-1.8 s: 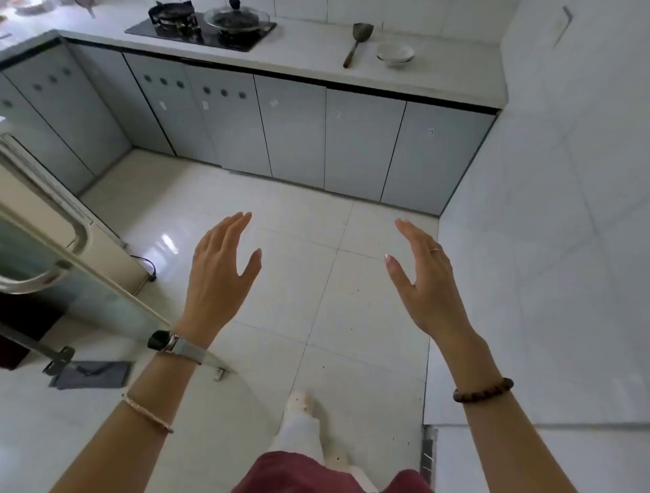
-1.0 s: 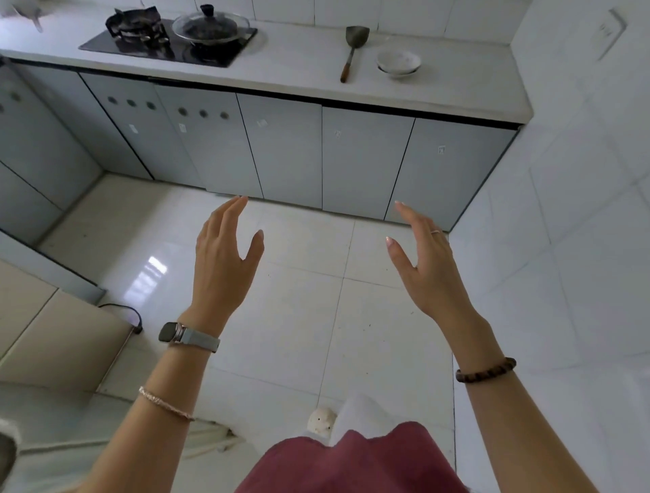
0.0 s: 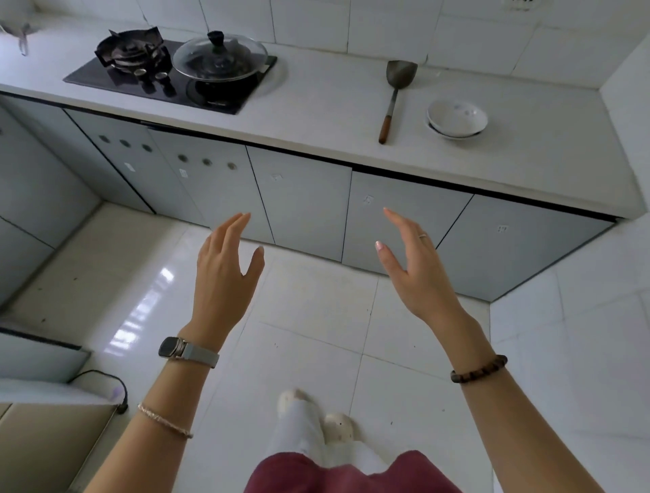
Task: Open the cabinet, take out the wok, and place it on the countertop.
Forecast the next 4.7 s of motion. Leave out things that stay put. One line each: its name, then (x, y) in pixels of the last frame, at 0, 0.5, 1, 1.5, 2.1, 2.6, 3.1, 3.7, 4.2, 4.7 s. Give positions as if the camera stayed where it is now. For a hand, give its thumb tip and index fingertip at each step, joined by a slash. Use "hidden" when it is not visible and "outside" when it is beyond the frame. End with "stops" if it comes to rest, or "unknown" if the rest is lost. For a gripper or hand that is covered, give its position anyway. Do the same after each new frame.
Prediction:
grey cabinet door, right-hinged: (396, 224) (396, 224) (396, 224) (402, 228) (409, 244) (423, 265) (452, 275) stops
left hand: (258, 249)/(246, 218) (285, 143)/(279, 122) (314, 144)/(314, 129) (321, 153)/(320, 139) (334, 169)/(337, 160) (382, 204)/(385, 194) (411, 229)/(410, 220) (335, 178)/(342, 180) (322, 158)/(327, 163) (325, 162)/(330, 167)
right hand: (381, 243)/(386, 210) (370, 157)/(372, 153) (384, 166)/(373, 169) (376, 159)/(370, 166) (390, 207)/(377, 206) (438, 251)/(423, 254) (489, 267)/(476, 275) (413, 164)/(423, 154) (370, 138)/(376, 127) (367, 138)/(373, 130)

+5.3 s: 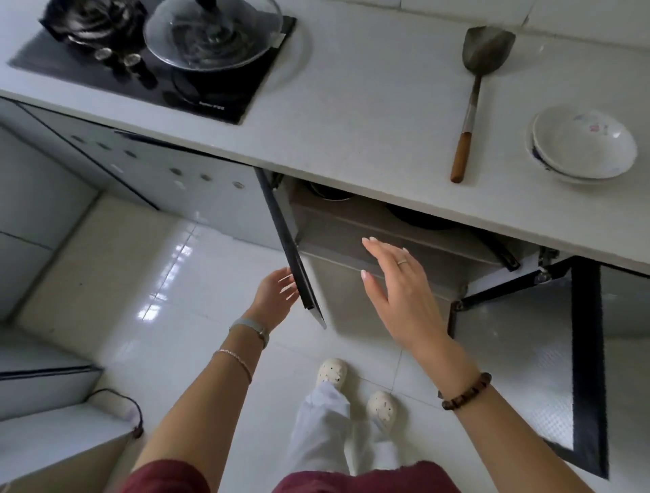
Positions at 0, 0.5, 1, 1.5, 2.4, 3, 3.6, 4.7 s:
black wok with long handle: (421, 218) (421, 218) (421, 218) (421, 218) (421, 218) (426, 197) (434, 209) (410, 240)
grey cabinet door, left-hinged: (290, 247) (260, 258) (247, 256) (239, 251) stops
left hand: (289, 273)/(296, 273) (208, 274)/(215, 277) (185, 258)/(192, 268) (281, 298)/(283, 278) (397, 261)/(402, 252) (412, 261)/(418, 255) (433, 243)/(439, 257) (431, 286)/(429, 295)
right hand: (368, 271)/(367, 241) (265, 253)/(259, 225) (265, 219)/(261, 192) (379, 275)/(380, 247) (444, 269)/(454, 256) (479, 257)/(496, 245) (419, 256)/(421, 259) (412, 304)/(424, 307)

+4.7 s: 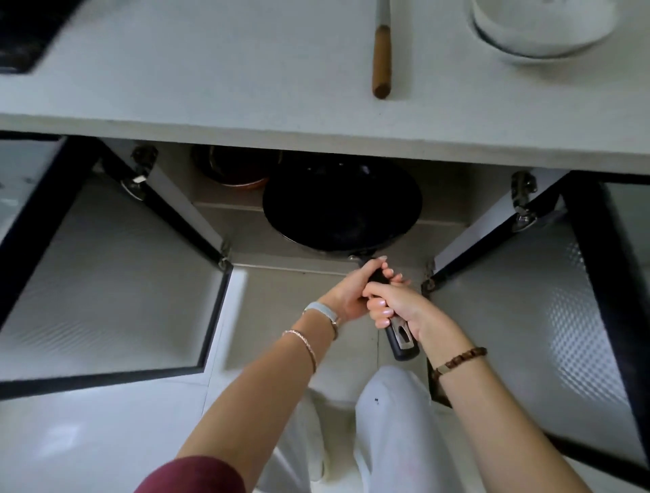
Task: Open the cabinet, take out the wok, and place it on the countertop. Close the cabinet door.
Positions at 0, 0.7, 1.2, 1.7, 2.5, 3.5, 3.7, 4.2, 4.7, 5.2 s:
black wok with long handle: (342, 203) (269, 289) outside outside outside outside outside outside stops
grey cabinet door, left-hinged: (107, 280) (107, 280) (107, 280) (107, 280) (107, 280) (107, 280) (107, 280) (107, 280) (137, 277) (138, 273)
left hand: (386, 261)/(385, 274) (423, 373)/(437, 416) (342, 262)/(370, 348) outside outside outside/(219, 24) outside/(205, 24) (60, 190)/(79, 181) outside outside
right hand: (364, 293)/(380, 294) outside unknown

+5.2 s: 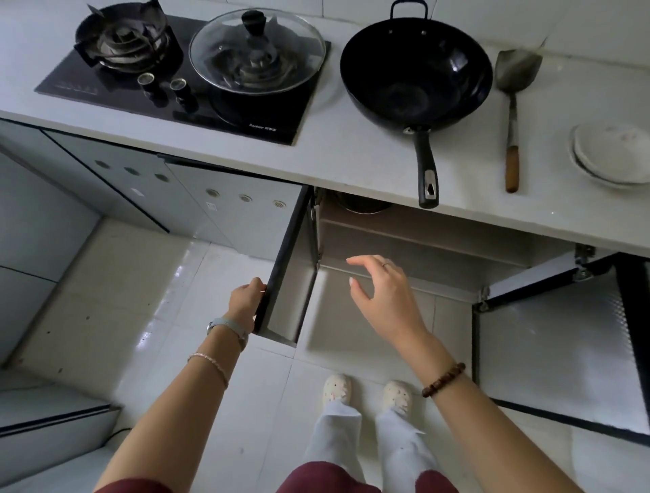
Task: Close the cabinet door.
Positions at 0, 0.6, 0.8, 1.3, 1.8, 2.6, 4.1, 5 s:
grey cabinet door, right-hinged: (559, 351) (559, 351) (559, 351) (559, 351) (559, 351) (566, 354) (503, 279) (500, 268)
grey cabinet door, left-hinged: (289, 269) (327, 265) (346, 254) (356, 244) (365, 239) stops
left hand: (260, 287)/(268, 293) (351, 293)/(359, 291) (393, 270)/(398, 267) (436, 237)/(421, 222) (470, 240)/(462, 231) (645, 286)/outside (450, 262)/(449, 243) (442, 253)/(441, 236)
right hand: (355, 279)/(351, 262) (459, 274)/(460, 256) (499, 274)/(500, 256) (543, 247)/(544, 231) (596, 263)/(596, 246) outside (522, 252)/(505, 258) (508, 235)/(503, 234)

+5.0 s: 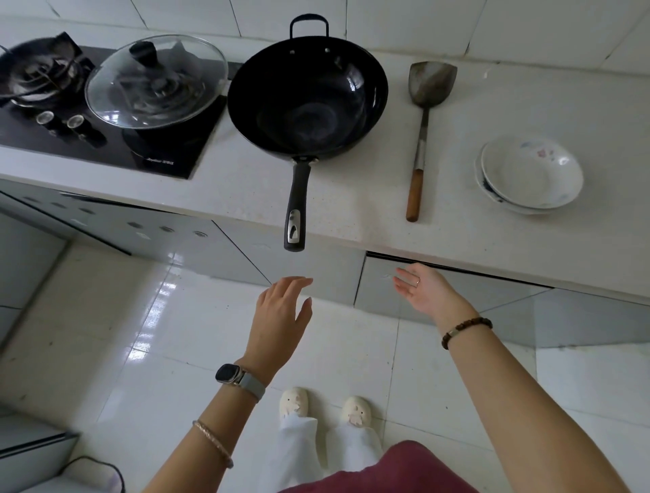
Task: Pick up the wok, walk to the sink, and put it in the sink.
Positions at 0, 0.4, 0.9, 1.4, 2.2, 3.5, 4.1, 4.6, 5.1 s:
black wok with long handle: (308, 98) (308, 98) (318, 111) (317, 114) (273, 77) outside outside outside outside
grey cabinet door, right-hinged: (437, 292) (423, 293) (423, 293) (423, 293) (423, 293) hidden hidden hidden hidden
left hand: (306, 300)/(308, 281) (270, 264)/(276, 254) (283, 194)/(293, 201) (318, 181)/(318, 189) (305, 157)/(298, 166) outside outside outside outside
right hand: (406, 269)/(401, 268) (354, 236)/(344, 238) (292, 201)/(287, 210) (288, 197)/(286, 205) (276, 182)/(280, 182) outside outside outside outside

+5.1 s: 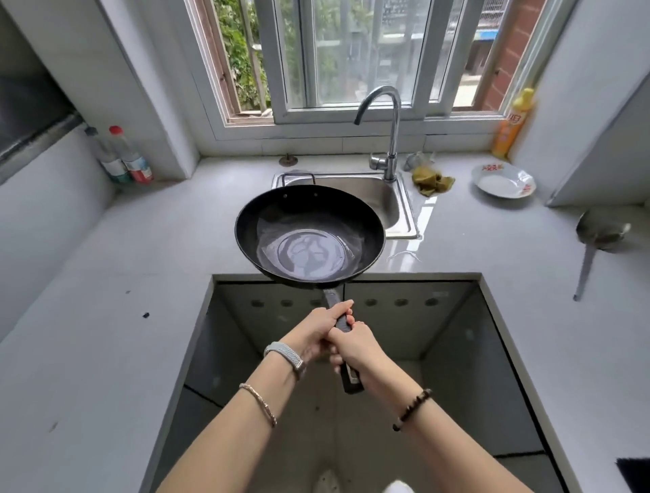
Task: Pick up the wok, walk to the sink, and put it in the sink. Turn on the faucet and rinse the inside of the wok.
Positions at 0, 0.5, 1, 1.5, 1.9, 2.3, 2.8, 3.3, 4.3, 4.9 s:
black wok with long handle: (310, 235) (321, 211) (323, 209) (330, 211) (332, 209) (331, 209) (328, 212) stops
left hand: (353, 303)/(349, 316) (367, 242)/(366, 251) (372, 226)/(372, 231) (372, 218)/(373, 222) (369, 201)/(368, 205) (370, 187)/(375, 193) (377, 178)/(383, 187) (363, 184)/(376, 201) (343, 154)/(342, 146) (336, 157)/(334, 149)
right hand: (328, 335)/(331, 338) (349, 259)/(349, 256) (356, 240)/(355, 238) (354, 230)/(356, 228) (352, 209)/(355, 203) (355, 190)/(359, 192) (363, 174)/(363, 188) (381, 168)/(375, 180) (397, 154)/(399, 147) (369, 144)/(376, 135)

